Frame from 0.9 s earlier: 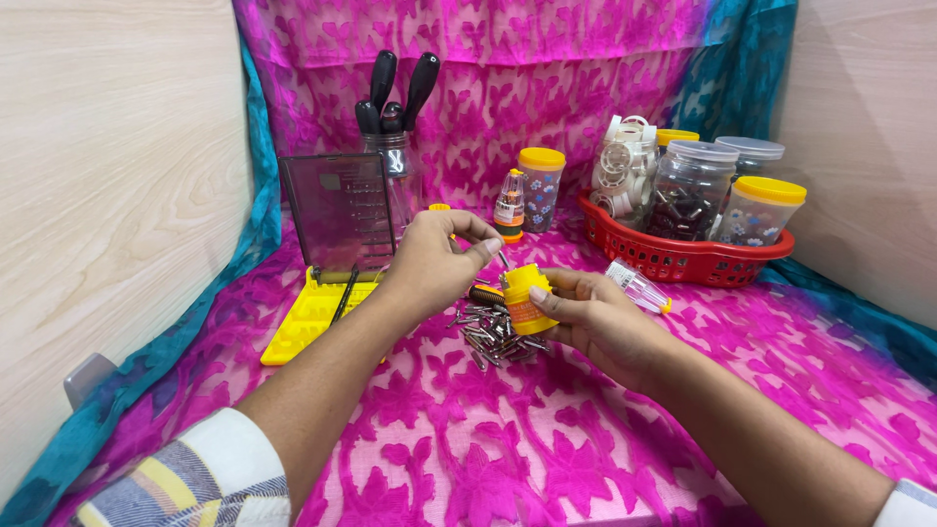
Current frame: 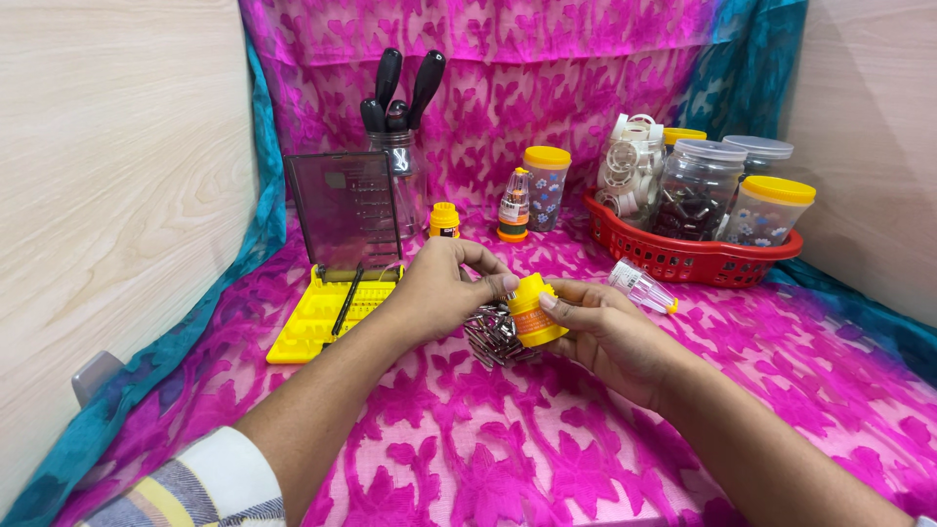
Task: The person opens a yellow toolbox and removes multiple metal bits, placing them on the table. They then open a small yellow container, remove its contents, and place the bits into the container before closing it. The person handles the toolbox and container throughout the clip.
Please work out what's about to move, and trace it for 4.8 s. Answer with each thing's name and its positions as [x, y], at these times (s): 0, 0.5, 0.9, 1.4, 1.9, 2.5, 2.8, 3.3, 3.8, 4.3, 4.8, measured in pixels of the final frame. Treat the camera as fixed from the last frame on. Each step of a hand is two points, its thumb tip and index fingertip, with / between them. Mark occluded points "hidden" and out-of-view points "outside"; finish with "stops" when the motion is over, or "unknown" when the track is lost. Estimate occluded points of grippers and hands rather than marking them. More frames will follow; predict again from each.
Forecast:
yellow cylindrical bit holder: [534, 310] [549, 312] [551, 291] [515, 297] [520, 295] [502, 292] [490, 283] [510, 290] [504, 289] [507, 297] [509, 302]
left hand: [514, 284]/[500, 278] [506, 265]/[496, 266] [528, 293]/[512, 277] [532, 308]/[516, 278] [538, 322]/[496, 286] [519, 317]/[474, 283] [511, 307]/[461, 267] [534, 320]/[493, 277] [529, 322]/[479, 278] [536, 327]/[485, 290] [533, 334]/[481, 294]
right hand: [546, 298]/[522, 290] [560, 298]/[536, 294] [566, 279]/[540, 272] [530, 285]/[545, 250] [523, 286]/[524, 280] [545, 255]/[546, 261] [540, 271]/[537, 272] [509, 289]/[512, 281] [540, 261]/[535, 263] [511, 291]/[516, 280] [521, 274]/[519, 282]

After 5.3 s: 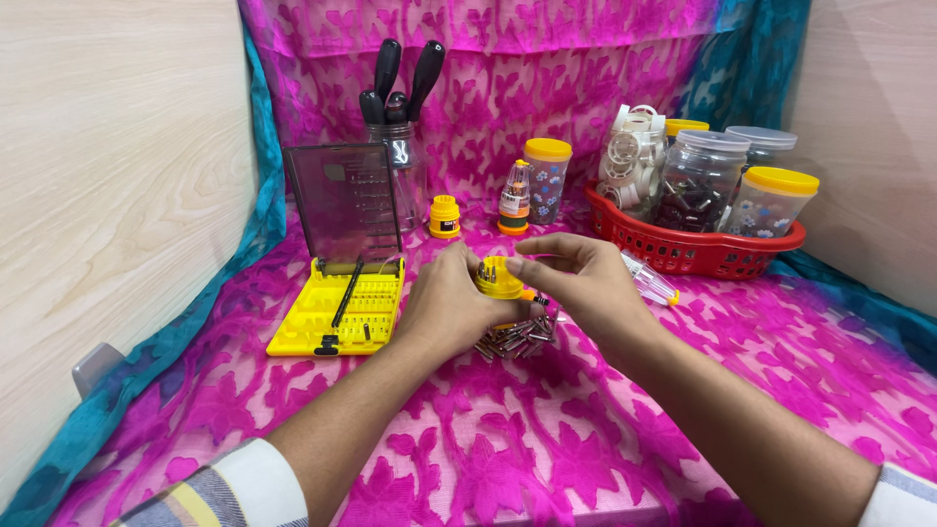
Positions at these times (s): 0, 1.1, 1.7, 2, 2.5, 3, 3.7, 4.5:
yellow cylindrical bit holder: [499, 283] [497, 280] [506, 290] [496, 282] [497, 275] [509, 280] [507, 277] [523, 297]
left hand: [535, 313]/[474, 281] [536, 312]/[472, 270] [540, 322]/[482, 274] [534, 318]/[472, 266] [529, 302]/[476, 261] [540, 304]/[497, 281] [536, 300]/[484, 270] [510, 274]/[508, 271]
right hand: [518, 266]/[520, 256] [530, 248]/[527, 245] [503, 261]/[504, 263] [538, 248]/[539, 254] [497, 280]/[506, 253] [521, 263]/[514, 258] [545, 262]/[539, 249] [520, 291]/[514, 271]

